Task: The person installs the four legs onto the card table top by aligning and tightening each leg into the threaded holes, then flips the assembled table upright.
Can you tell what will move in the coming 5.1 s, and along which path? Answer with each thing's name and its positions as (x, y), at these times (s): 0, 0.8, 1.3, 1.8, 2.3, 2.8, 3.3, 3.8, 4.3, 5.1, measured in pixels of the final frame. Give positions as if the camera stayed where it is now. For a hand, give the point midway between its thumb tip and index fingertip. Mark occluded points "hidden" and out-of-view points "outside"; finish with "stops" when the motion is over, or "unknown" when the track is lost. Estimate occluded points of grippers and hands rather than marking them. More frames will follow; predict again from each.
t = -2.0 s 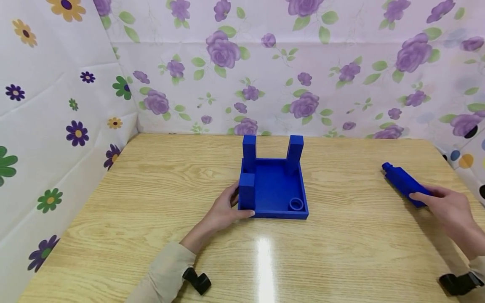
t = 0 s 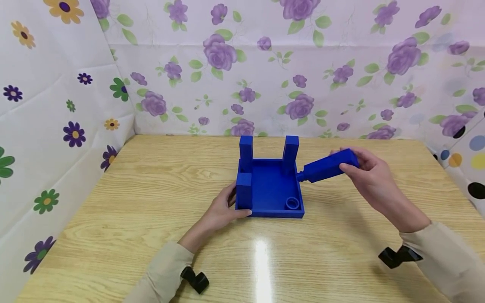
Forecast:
blue threaded table leg: (330, 167) (303, 180) (297, 188) stops
right hand: (335, 158) (300, 165) (290, 177) (290, 179) (291, 182) (291, 183) (291, 184) (296, 176) (293, 178) (291, 180)

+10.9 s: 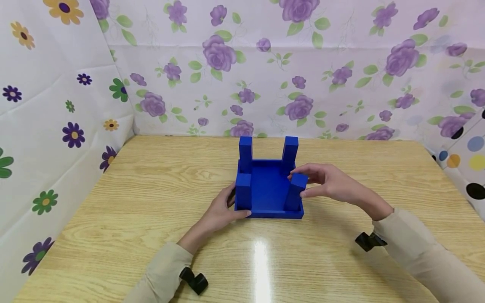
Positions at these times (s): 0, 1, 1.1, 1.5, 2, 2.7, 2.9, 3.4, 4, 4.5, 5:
blue threaded table leg: (296, 192) (296, 191) (296, 191) (296, 191) (296, 191) (296, 192) (296, 192) (296, 192) (303, 169) (301, 140) (300, 129)
blue table top with legs: (269, 189) (269, 189) (269, 189) (269, 189) (269, 189) (269, 189) (269, 189) (269, 189) (275, 182) (276, 173) (272, 166)
right hand: (291, 183) (290, 185) (291, 185) (290, 185) (290, 185) (292, 191) (291, 196) (286, 203) (297, 184) (298, 166) (295, 155)

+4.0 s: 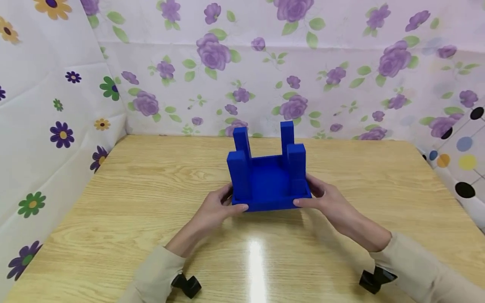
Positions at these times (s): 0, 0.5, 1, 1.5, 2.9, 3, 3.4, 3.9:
blue threaded table leg: (298, 169) (296, 140) (294, 129) (289, 134) (288, 134) (288, 132) hidden hidden
blue table top with legs: (270, 183) (270, 173) (267, 167) (265, 172) (265, 173) (265, 171) (267, 163) (272, 163)
left hand: (239, 190) (238, 171) (235, 153) (233, 154) (235, 165) (234, 164) (234, 154) (238, 155)
right hand: (292, 184) (293, 166) (290, 156) (287, 157) (288, 167) (288, 165) (293, 153) (294, 154)

